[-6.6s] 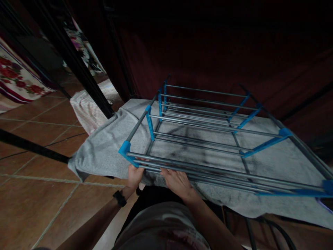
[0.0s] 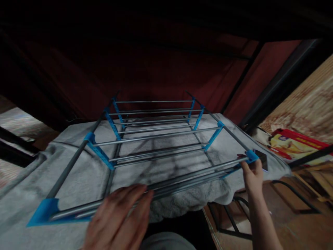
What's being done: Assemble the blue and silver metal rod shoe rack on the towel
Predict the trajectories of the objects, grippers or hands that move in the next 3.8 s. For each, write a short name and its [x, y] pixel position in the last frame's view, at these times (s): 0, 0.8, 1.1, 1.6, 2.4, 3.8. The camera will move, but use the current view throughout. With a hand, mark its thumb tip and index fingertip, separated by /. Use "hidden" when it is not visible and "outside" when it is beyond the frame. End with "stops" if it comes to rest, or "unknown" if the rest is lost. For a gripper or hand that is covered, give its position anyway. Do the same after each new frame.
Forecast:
blue and silver metal rod shoe rack: [159, 148] [159, 141] [159, 140] [159, 140] [159, 141] [157, 147]
right hand: [240, 160]/[245, 154] [252, 160]/[245, 152] [259, 159]/[244, 153] [261, 159]/[244, 156] [261, 158]/[244, 157] [253, 144]/[248, 142]

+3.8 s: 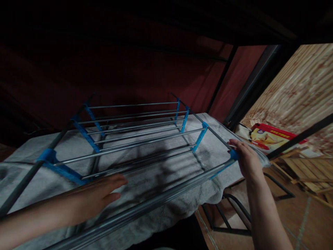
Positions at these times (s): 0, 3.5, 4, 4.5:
blue and silver metal rod shoe rack: [142, 156] [141, 147] stops
left hand: [114, 192]/[125, 183] [155, 149]/[156, 149] [155, 154]/[159, 151] [155, 157]/[159, 152]
right hand: [236, 143]/[231, 141] [228, 145]/[225, 141] [228, 145]/[224, 141] [231, 145]/[227, 141]

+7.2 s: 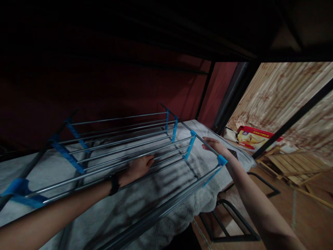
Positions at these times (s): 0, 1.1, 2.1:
right hand: [206, 143]/[204, 139] [156, 163]/[154, 164] [156, 164]/[153, 164]

